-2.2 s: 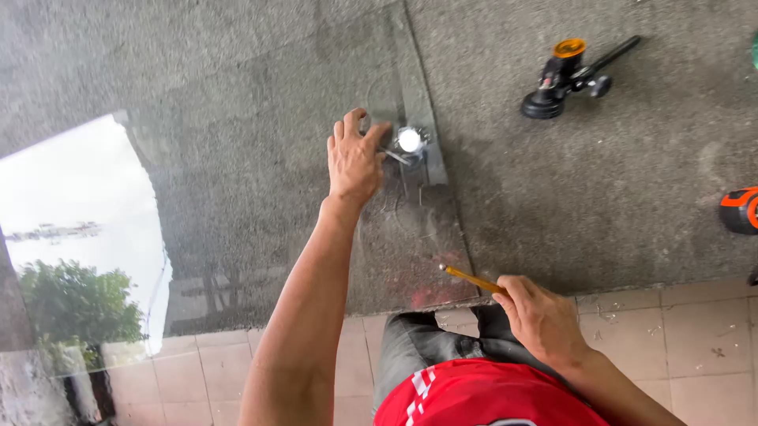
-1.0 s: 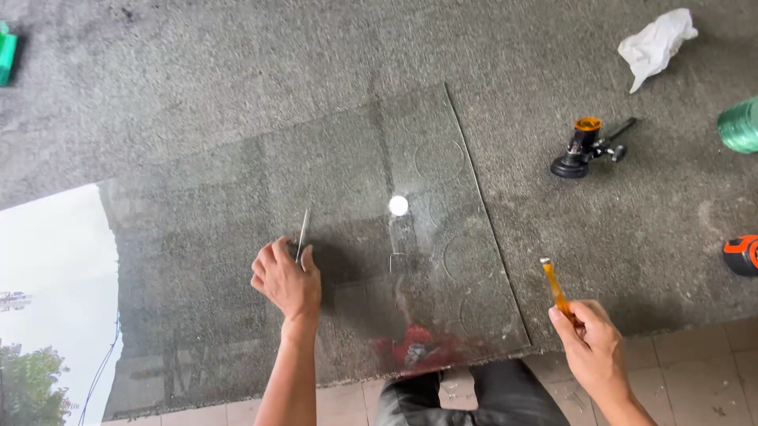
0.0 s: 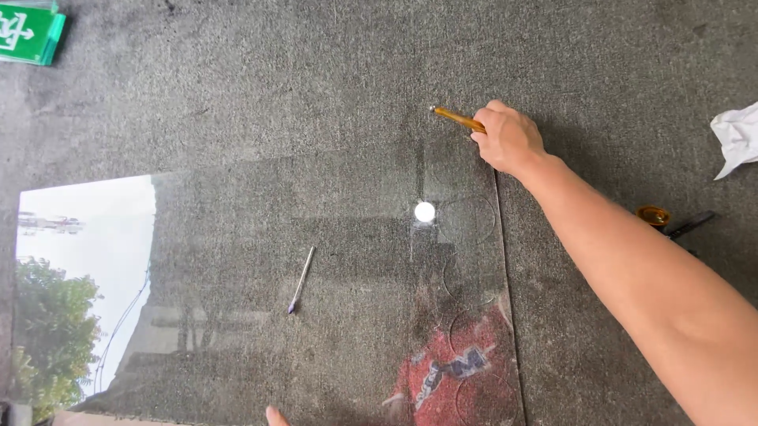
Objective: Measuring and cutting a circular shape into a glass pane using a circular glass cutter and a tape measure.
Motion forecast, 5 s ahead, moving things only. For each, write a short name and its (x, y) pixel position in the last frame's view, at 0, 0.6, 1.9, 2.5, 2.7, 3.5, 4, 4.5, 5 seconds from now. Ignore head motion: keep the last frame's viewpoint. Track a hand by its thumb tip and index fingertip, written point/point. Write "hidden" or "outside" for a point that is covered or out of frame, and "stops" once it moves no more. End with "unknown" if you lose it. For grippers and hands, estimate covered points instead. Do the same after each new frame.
yellow-handled glass cutter: (468, 122) (525, 154) (471, 171) (463, 171) (466, 172) (465, 185) (466, 205) (468, 230) (469, 254)
left hand: (279, 375)/(235, 392) (261, 258)/(229, 264) (265, 253)/(230, 254) stops
right hand: (476, 136)/(479, 134) (496, 162)/(496, 169) (445, 162)/(445, 165) (442, 159)/(449, 167) (446, 160)/(453, 170) (449, 175)/(452, 186) (448, 193)/(455, 206) (450, 215)/(457, 230) (450, 238)/(454, 252)

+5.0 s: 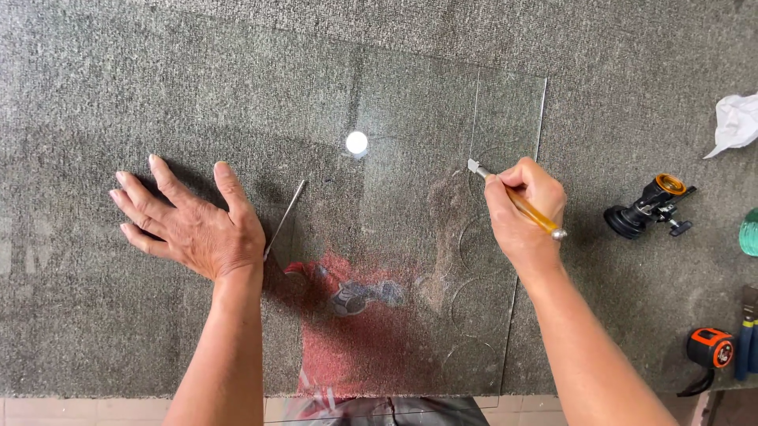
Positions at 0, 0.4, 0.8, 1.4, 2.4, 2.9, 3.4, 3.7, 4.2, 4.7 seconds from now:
yellow-handled glass cutter: (518, 200) (513, 226) (510, 254) (504, 292) (496, 354) (495, 385) (492, 419) outside outside (455, 409)
large rectangular glass pane: (243, 219) (243, 219) (243, 219) (243, 219) (243, 219) (243, 219) (243, 219) (236, 231) (235, 229) (234, 276)
left hand: (220, 164)/(152, 159) (216, 166)/(151, 160) (217, 166)/(151, 161) (216, 166)/(153, 162) (216, 172)/(162, 165) (180, 414)/(128, 424) outside/(324, 422) (379, 409)/(376, 402) (388, 384)/(396, 408) (369, 379)/(393, 396)
right hand: (495, 177)/(499, 195) (491, 203)/(498, 223) (488, 229)/(494, 248) (481, 266)/(488, 287) (474, 325)/(479, 348) (473, 355)/(482, 381) (471, 388)/(478, 412) (467, 415)/outside outside (432, 393)/(424, 416)

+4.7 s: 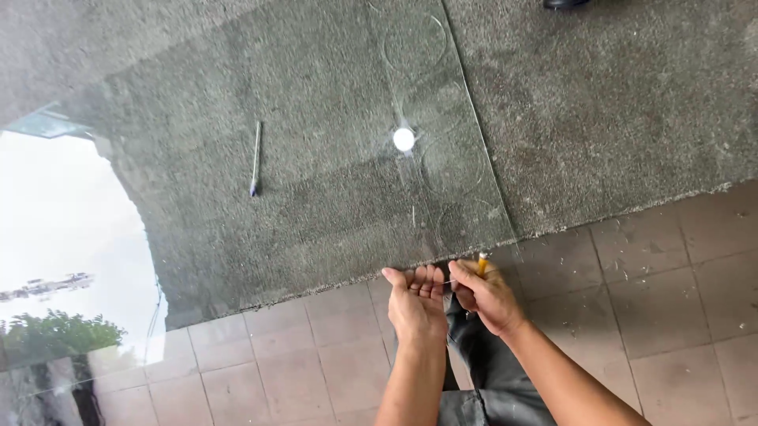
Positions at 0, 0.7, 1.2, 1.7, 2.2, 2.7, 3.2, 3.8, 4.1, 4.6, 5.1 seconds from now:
yellow-handled glass cutter: (480, 272) (512, 264) (572, 263) (642, 138) (538, 163) (530, 180) (558, 182) (472, 200) (470, 201) (501, 166) (492, 172)
large rectangular glass pane: (219, 189) (173, 189) (306, 237) stops
narrow glass strip scored with circles: hidden (454, 114) (437, 107) (447, 99) (435, 105) (432, 103) (431, 105) (434, 125) (431, 129) (443, 129) (435, 94)
left hand: (385, 269)/(413, 277) (373, 274)/(400, 281) (434, 302)/(439, 304) (487, 247)/(500, 257) (465, 245)/(474, 247) (465, 245)/(472, 247) (468, 244)/(475, 244) (466, 253)/(471, 249) (466, 254)/(469, 249) (467, 254)/(469, 250) (470, 269)/(473, 266)
right hand: (449, 263)/(450, 287) (482, 262)/(489, 286) (562, 234)/(534, 256) (607, 148)/(611, 150) (509, 183)/(511, 179) (502, 200)/(516, 192) (527, 201)/(546, 192) (448, 222)/(457, 215) (446, 222)/(457, 215) (483, 174)/(455, 192) (504, 164)/(451, 164)

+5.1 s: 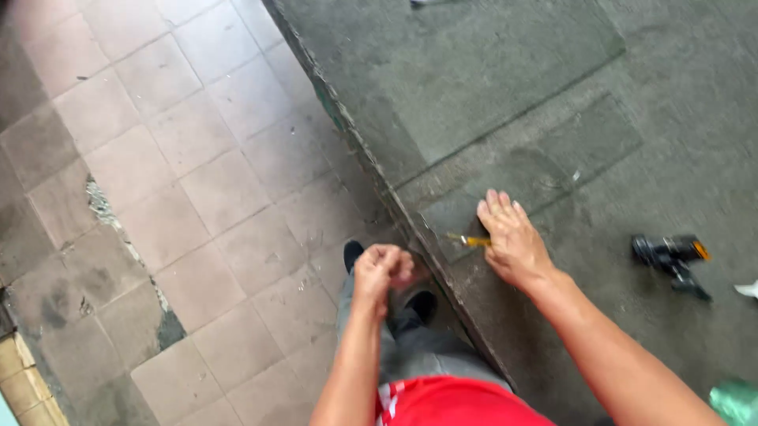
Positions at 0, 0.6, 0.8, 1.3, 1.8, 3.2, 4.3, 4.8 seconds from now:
yellow-handled glass cutter: (483, 241) (624, 370) (611, 413) (571, 379) (549, 364) outside outside outside
small glass piece with circular cut: (400, 251) (511, 281) (549, 289) (554, 299) (546, 295) (492, 415) outside outside
left hand: (396, 248)/(398, 251) (493, 289)/(490, 277) (530, 295)/(521, 282) (484, 296)/(485, 283) (531, 286)/(537, 254) (494, 375)/(489, 373) outside outside
right hand: (493, 249)/(481, 206) (611, 340)/(596, 355) (595, 391)/(597, 387) (565, 352)/(567, 361) (547, 337)/(549, 349) outside outside outside

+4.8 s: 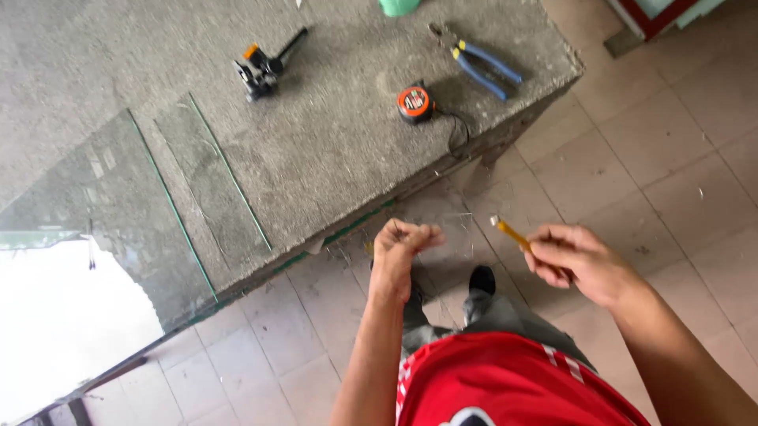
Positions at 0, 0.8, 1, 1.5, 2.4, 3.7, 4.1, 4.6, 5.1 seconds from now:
yellow-handled glass cutter: (521, 240) (379, 147) (358, 110) (175, 84) (231, 191) (238, 218) (220, 245) (229, 243) (260, 198)
narrow glass strip scored with circles: (211, 181) (211, 181) (211, 181) (241, 167) (230, 183) (225, 196) (224, 208) (222, 211) (246, 210)
small glass piece with circular cut: (444, 239) (371, 174) (342, 130) stops
left hand: (429, 229)/(416, 235) (287, 265)/(284, 266) (254, 270)/(257, 274) (272, 305)/(279, 307) (272, 266)/(282, 268) (264, 267)/(275, 267) (264, 270)/(274, 267) (261, 273)/(269, 269) (281, 284)/(286, 281)
right hand: (532, 249)/(530, 261) (361, 156)/(372, 159) (347, 126)/(359, 117) (187, 107)/(175, 80) (233, 214)/(234, 216) (231, 234)/(238, 228) (215, 260)/(218, 255) (224, 258)/(229, 251) (263, 192)/(236, 201)

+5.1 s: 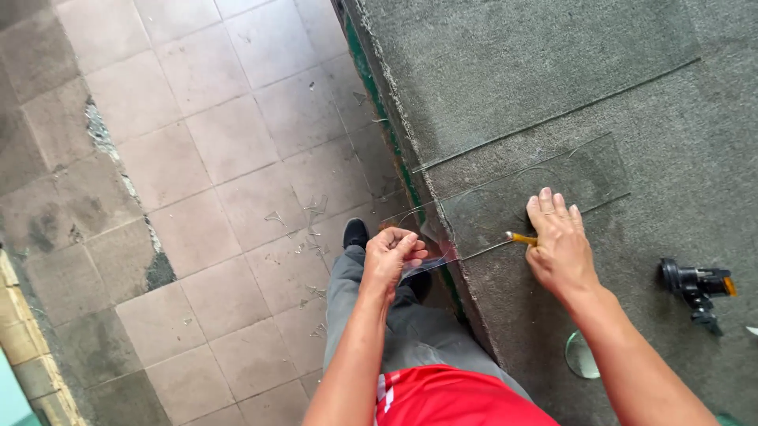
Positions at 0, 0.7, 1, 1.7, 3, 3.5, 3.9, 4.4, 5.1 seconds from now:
yellow-handled glass cutter: (531, 240) (625, 422) outside (549, 374) (467, 419) outside outside outside outside
narrow glass strip scored with circles: (515, 207) (536, 195) stops
small glass piece with circular cut: hidden (544, 287) (546, 299) (546, 299) (495, 357) (471, 403) outside outside outside
left hand: (415, 235)/(416, 236) (538, 294)/(532, 282) (480, 331)/(465, 338) (498, 286)/(515, 274) (503, 334)/(501, 328) (469, 388)/(469, 380) (462, 418)/(462, 410) (456, 424)/(455, 418) outside/(465, 425)
right hand: (539, 250)/(532, 203) (610, 387)/(602, 388) (561, 405)/(562, 413) (552, 350)/(555, 359) outside outside outside outside outside

